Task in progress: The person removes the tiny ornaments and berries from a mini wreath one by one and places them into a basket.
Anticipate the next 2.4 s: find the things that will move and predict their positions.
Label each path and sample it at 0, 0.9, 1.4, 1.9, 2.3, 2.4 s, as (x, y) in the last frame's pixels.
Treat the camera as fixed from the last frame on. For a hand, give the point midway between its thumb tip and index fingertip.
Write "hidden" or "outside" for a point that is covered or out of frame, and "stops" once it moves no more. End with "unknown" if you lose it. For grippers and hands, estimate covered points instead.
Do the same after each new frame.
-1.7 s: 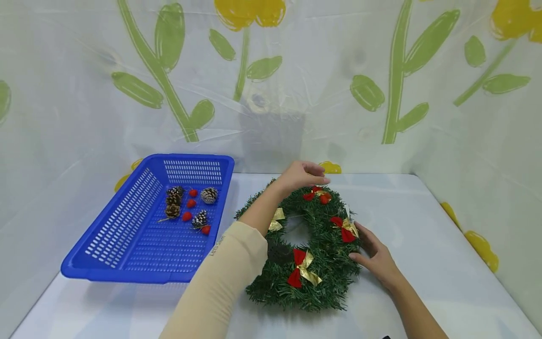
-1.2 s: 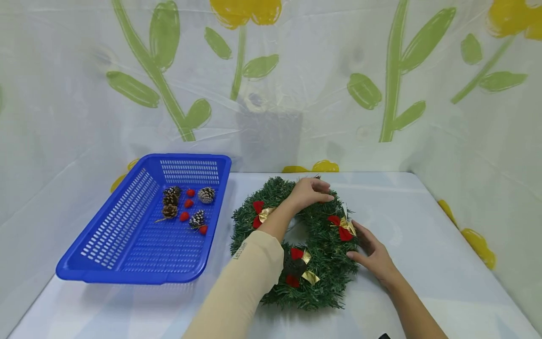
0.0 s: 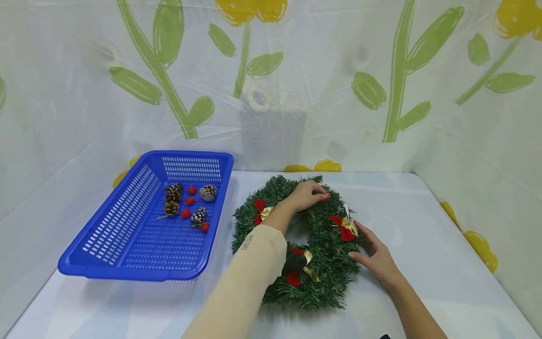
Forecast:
small red berry: (326, 198) (324, 187) (311, 180) (300, 167) (282, 161) (277, 161)
left hand: (326, 196) (328, 184) (312, 176) (299, 167) (281, 160) (276, 159)

